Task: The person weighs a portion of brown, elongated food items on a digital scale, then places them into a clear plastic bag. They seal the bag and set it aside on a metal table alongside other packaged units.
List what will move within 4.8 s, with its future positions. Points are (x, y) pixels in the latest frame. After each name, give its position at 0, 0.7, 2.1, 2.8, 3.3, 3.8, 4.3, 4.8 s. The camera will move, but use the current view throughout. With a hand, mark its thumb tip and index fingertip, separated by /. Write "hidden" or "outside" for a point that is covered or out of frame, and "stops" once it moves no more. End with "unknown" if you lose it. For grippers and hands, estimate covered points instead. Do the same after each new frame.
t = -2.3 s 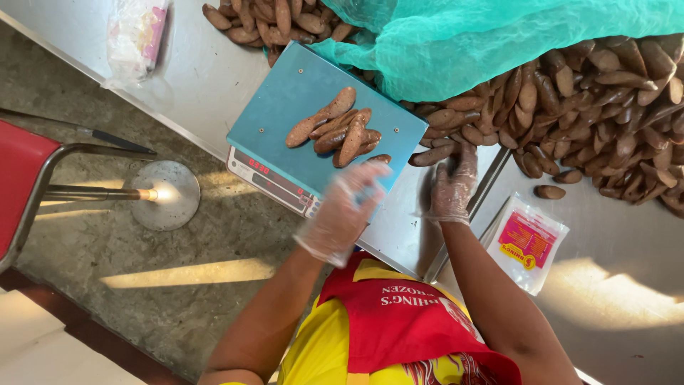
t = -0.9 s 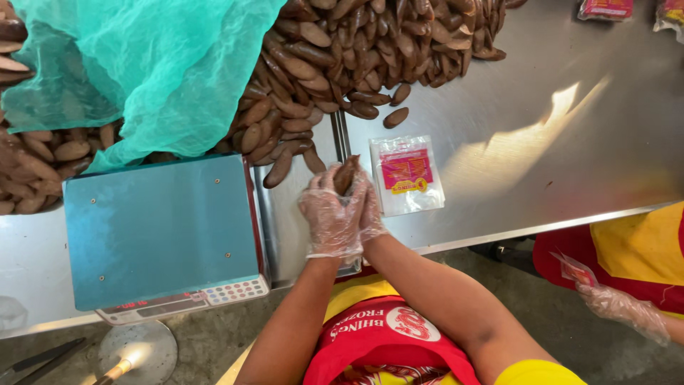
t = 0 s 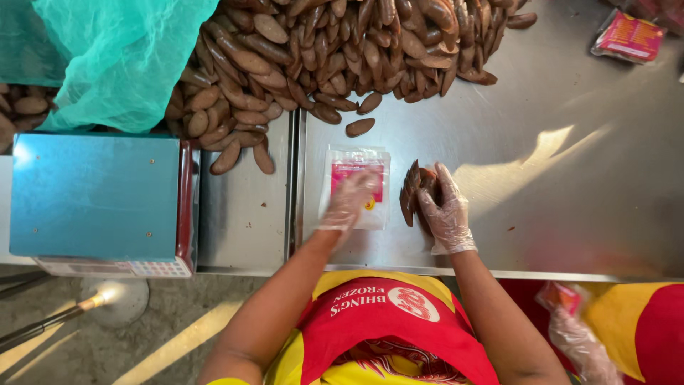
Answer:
portion of brown sausage slices: (418, 192) (407, 194) (340, 206) stops
stack of pink-labelled plastic bags: (357, 187) (360, 186) (469, 138) (462, 130) stops
brown sausage slice: (263, 158) (263, 158) (263, 158) (263, 158) (263, 158) (263, 158) (255, 138) (260, 155)
left hand: (373, 183)/(372, 175) (350, 182)/(336, 172) (457, 131)/(435, 129) (249, 161)/(220, 145) (243, 154)/(235, 130) (244, 155)/(235, 156) (261, 147)/(242, 135) (265, 168)/(258, 159)
right hand: (422, 193)/(437, 167) (409, 197)/(418, 169) (434, 218)/(432, 206) (387, 176)/(386, 160) (358, 142)/(361, 109) (355, 142)/(353, 111) stops

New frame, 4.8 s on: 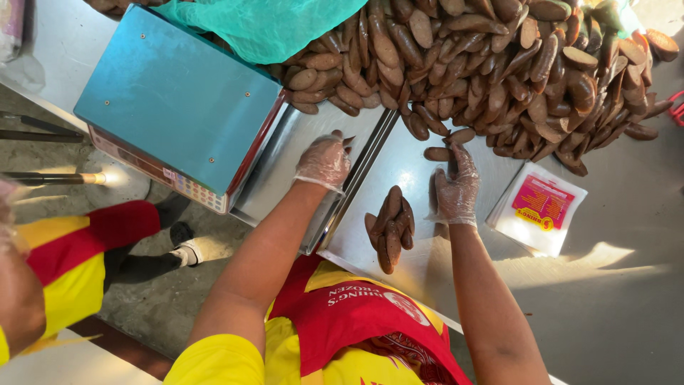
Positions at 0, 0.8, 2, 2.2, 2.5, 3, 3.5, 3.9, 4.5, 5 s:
stack of pink-labelled plastic bags: (539, 207) (539, 207) (539, 207) (539, 207) (539, 207) (539, 207) (559, 215) (555, 220) stops
single pink-labelled plastic bag: hidden hidden hidden (546, 211) (545, 212) (565, 204) (615, 191) (546, 260) (469, 287) (467, 245)
brown sausage slice: (344, 142) (316, 122) hidden hidden hidden hidden hidden hidden hidden hidden
left hand: (344, 156)/(341, 145) (334, 128)/(318, 105) (388, 180)/(383, 153) (421, 225)/(420, 221) (457, 279)/(456, 277) (487, 256)/(481, 253) (540, 241)/(548, 214) (537, 230)/(528, 220) (490, 279)/(474, 278) (447, 243)/(456, 240)
right hand: (440, 170)/(453, 145) (442, 171)/(453, 143) (458, 187)/(472, 168) (503, 213)/(522, 204) (527, 235)/(541, 229) (589, 200)/(587, 202) (659, 198)/(655, 203) (599, 286)/(600, 290) (488, 271)/(489, 274) (470, 271)/(474, 263)

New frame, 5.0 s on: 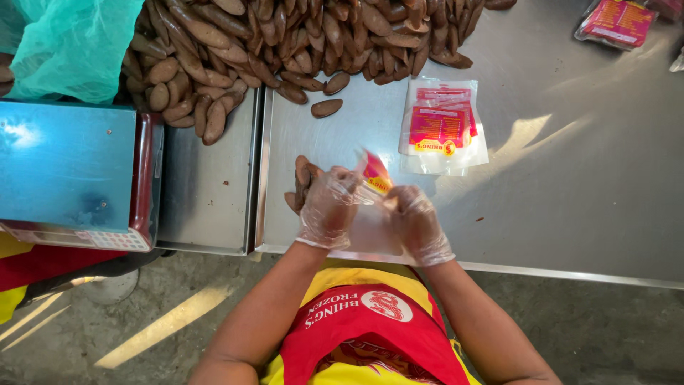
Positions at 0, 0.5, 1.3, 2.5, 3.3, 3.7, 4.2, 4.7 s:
single pink-labelled plastic bag: (374, 182) (383, 204) (428, 194) (414, 203) (406, 197) (399, 201) stops
brown sausage slice: hidden hidden (336, 160) (386, 222) hidden hidden hidden hidden
brown sausage slice: hidden hidden hidden hidden hidden (310, 208) (378, 239) hidden
left hand: (357, 189)/(364, 182) (364, 231)/(365, 222) (329, 161)/(342, 162) (383, 238)/(378, 233) (372, 216)/(372, 208) (303, 202)/(315, 195) (375, 247)/(382, 249) (385, 224)/(391, 218)
right hand: (394, 205)/(391, 195) (388, 220)/(379, 206) (414, 207)/(419, 196) (401, 216)/(393, 199) (399, 215)/(385, 196) (398, 217)/(399, 191) (400, 215)/(396, 195) (391, 224)/(385, 213)

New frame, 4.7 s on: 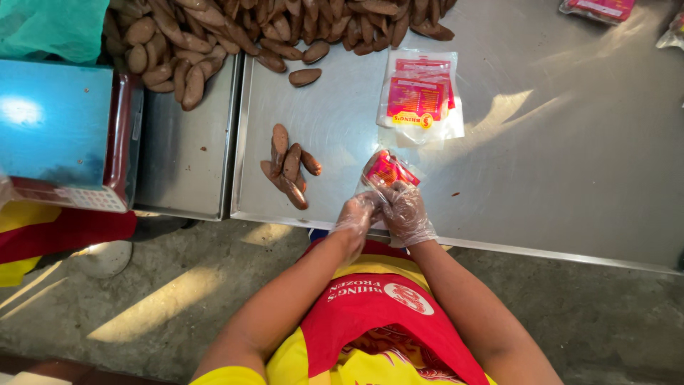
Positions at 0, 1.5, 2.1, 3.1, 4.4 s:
single pink-labelled plastic bag: (388, 176) (400, 180) (399, 189) stops
brown sausage slice: hidden hidden hidden (314, 163) (333, 153)
left hand: (375, 199)/(382, 194) (395, 206)/(390, 206) (299, 146)/(284, 128) (309, 125)/(299, 117) (323, 161)/(324, 141)
right hand: (380, 198)/(374, 186) (399, 219)/(395, 188) (418, 200)/(412, 194) stops

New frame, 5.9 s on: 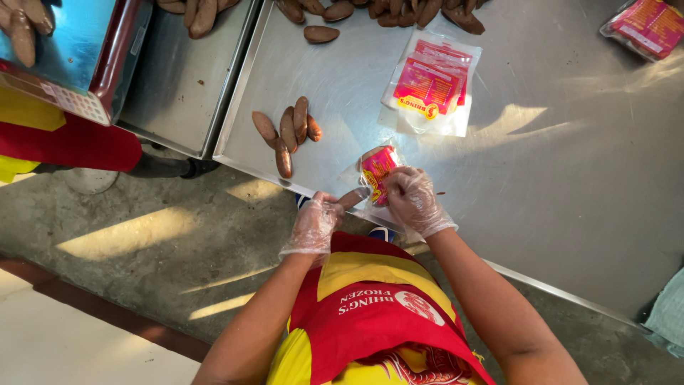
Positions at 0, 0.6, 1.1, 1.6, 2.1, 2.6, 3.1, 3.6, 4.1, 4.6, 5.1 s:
dark brown sausage slice: (283, 159) (283, 159) (283, 159) (283, 159) (283, 159) (283, 159) (283, 159) (283, 159) (277, 163) (314, 179) (352, 194)
left hand: (342, 207)/(342, 203) (362, 189)/(369, 187) (366, 195)/(366, 196) (306, 121)/(293, 102) (289, 115)/(284, 101) (281, 128)/(265, 111) (277, 137)/(276, 139) (352, 181)/(356, 191) (274, 175)/(275, 155) (351, 201)/(362, 192) (341, 194)/(352, 187)
right hand: (391, 184)/(386, 182) (348, 187)/(341, 166) (376, 157)/(365, 145) (344, 192)/(369, 159) (360, 188)/(363, 170) (359, 190)/(363, 170) (358, 190)/(364, 175) (351, 192)/(354, 175) (370, 212)/(384, 184) (365, 202)/(371, 185) (361, 202)/(368, 184)

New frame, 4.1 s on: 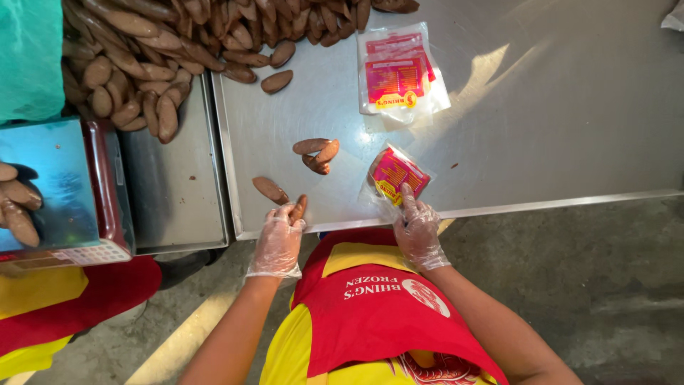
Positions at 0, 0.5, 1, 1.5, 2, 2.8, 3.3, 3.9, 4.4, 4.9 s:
single pink-labelled plastic bag: (397, 179) (398, 177) (398, 176) (401, 180) (399, 184) (402, 185) (420, 181) (412, 178) (405, 188) (404, 193)
dark brown sausage slice: (298, 210) (338, 208) (378, 206) hidden hidden hidden hidden hidden hidden hidden
brown sausage slice: (310, 145) (310, 145) (310, 145) (310, 145) (311, 144) (321, 217) hidden hidden hidden hidden
brown sausage slice: (270, 190) (270, 190) (270, 190) (270, 190) (270, 190) (270, 190) (270, 190) (270, 190) (301, 191) hidden
left hand: (302, 222)/(294, 204) (381, 214)/(386, 200) (369, 211)/(376, 200) (394, 207)/(400, 206) (303, 145)/(305, 139) (316, 215)/(325, 215) (399, 218)/(406, 215) (352, 195)/(352, 195) (311, 198)/(305, 193) (394, 225)/(400, 215)
right hand: (402, 215)/(404, 185) (395, 209)/(394, 192) (392, 211)/(392, 193) (393, 214)/(388, 201) (400, 222)/(405, 201) (396, 214)/(391, 195) (412, 213)/(403, 195) (405, 207)/(398, 188) (402, 217)/(396, 204) (399, 225)/(391, 212)

